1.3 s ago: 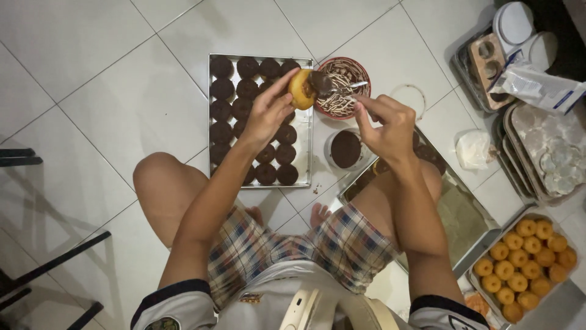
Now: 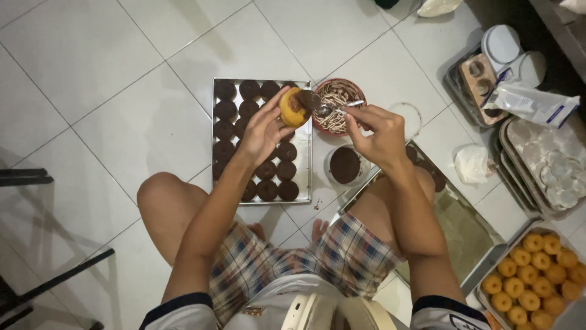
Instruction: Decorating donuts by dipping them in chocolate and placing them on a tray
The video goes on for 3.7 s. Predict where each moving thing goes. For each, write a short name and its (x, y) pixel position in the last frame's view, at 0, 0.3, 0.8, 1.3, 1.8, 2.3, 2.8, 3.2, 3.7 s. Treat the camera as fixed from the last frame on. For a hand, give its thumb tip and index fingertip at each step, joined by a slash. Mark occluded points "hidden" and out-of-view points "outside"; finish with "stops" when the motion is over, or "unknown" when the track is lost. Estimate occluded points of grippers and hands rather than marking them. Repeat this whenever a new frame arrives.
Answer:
golden donut partly spread with chocolate: (294, 107) (299, 110) (304, 112) (301, 84) (317, 62) (316, 62) (288, 281) (308, 326) (346, 317)
chocolate-coated metal spoon: (330, 106) (334, 111) (344, 114) (387, 91) (366, 86) (367, 118) outside outside outside
left hand: (279, 109)/(287, 87) (285, 111)/(295, 90) (290, 113)/(300, 94) (282, 83)/(293, 64) (302, 58)/(313, 44) (298, 58)/(313, 48) (274, 279)/(288, 264) outside/(306, 305) outside/(343, 300)
right hand: (345, 117)/(340, 111) (354, 122)/(350, 118) (362, 124)/(358, 121) (409, 109)/(403, 100) (378, 102)/(373, 95) (382, 129)/(376, 127) outside outside outside

